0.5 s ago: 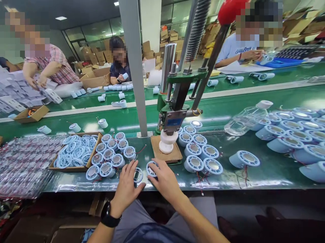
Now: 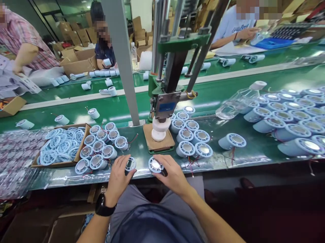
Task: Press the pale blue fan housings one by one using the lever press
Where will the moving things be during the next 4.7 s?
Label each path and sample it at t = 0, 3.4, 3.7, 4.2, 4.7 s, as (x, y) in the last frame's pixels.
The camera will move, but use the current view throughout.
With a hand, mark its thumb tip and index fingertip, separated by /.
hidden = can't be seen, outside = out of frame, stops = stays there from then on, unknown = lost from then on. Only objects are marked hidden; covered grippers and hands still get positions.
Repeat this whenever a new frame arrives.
pale blue fan housing: (156, 164) (152, 139) (163, 132) (240, 161) (236, 150)
pale blue plastic ring: hidden hidden hidden (58, 137) (129, 168)
left hand: (134, 168)/(130, 155) (84, 143)/(90, 138) (60, 145)/(56, 149) (63, 138)/(65, 137) (125, 176)/(130, 172)
right hand: (155, 170)/(152, 157) (163, 127)/(189, 101) (151, 131)/(171, 116) (222, 156)/(258, 153) (155, 156)/(152, 145)

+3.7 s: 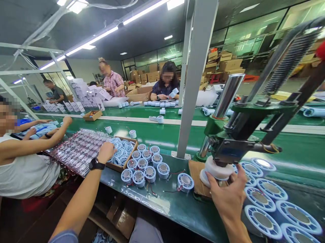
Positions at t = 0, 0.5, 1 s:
pale blue fan housing: (225, 177) outside outside
pale blue plastic ring: hidden (121, 142) (167, 198)
left hand: (118, 148)/(115, 149) (124, 144)/(124, 143) (162, 206)/(168, 204)
right hand: (206, 169)/(236, 162) outside (209, 201)/(206, 186)

